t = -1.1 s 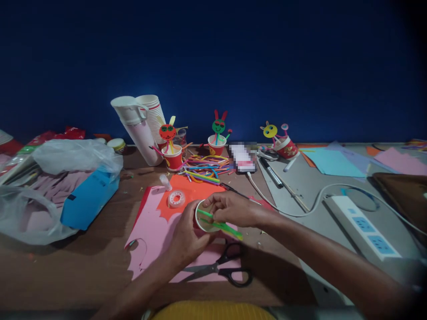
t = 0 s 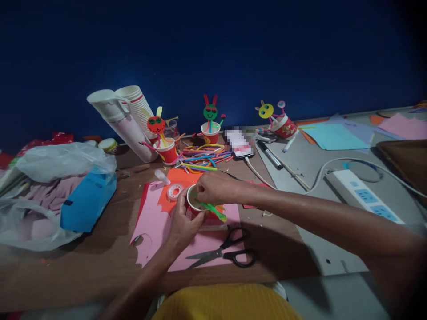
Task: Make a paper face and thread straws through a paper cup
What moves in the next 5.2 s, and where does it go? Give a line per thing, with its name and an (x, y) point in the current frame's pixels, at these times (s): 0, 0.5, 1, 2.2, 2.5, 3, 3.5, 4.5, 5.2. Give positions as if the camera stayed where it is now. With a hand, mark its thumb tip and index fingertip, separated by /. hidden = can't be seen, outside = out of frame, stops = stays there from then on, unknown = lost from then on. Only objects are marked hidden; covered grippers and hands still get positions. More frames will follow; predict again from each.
red paper cup: (195, 200) (196, 200) (198, 201) (201, 187) (208, 190) (209, 195) (211, 199) (216, 192) (209, 183)
bunch of green and yellow straws: (213, 210) (214, 213) (213, 214) (206, 187) (207, 174) (209, 178) (208, 187) (213, 178) (201, 164)
left hand: (205, 208)/(192, 189) (203, 208)/(193, 190) (202, 210)/(191, 188) (206, 203)/(199, 177) (206, 204)/(200, 178) (206, 208)/(200, 182) (203, 208)/(201, 189) (208, 208)/(203, 177) (207, 182)/(206, 164)
right hand: (201, 198)/(205, 198) (200, 196)/(201, 194) (198, 194)/(201, 197) (210, 193)/(198, 188) (208, 176)/(209, 181) (210, 182)/(208, 184) (208, 190)/(211, 192) (208, 184)/(203, 184) (221, 158)/(214, 155)

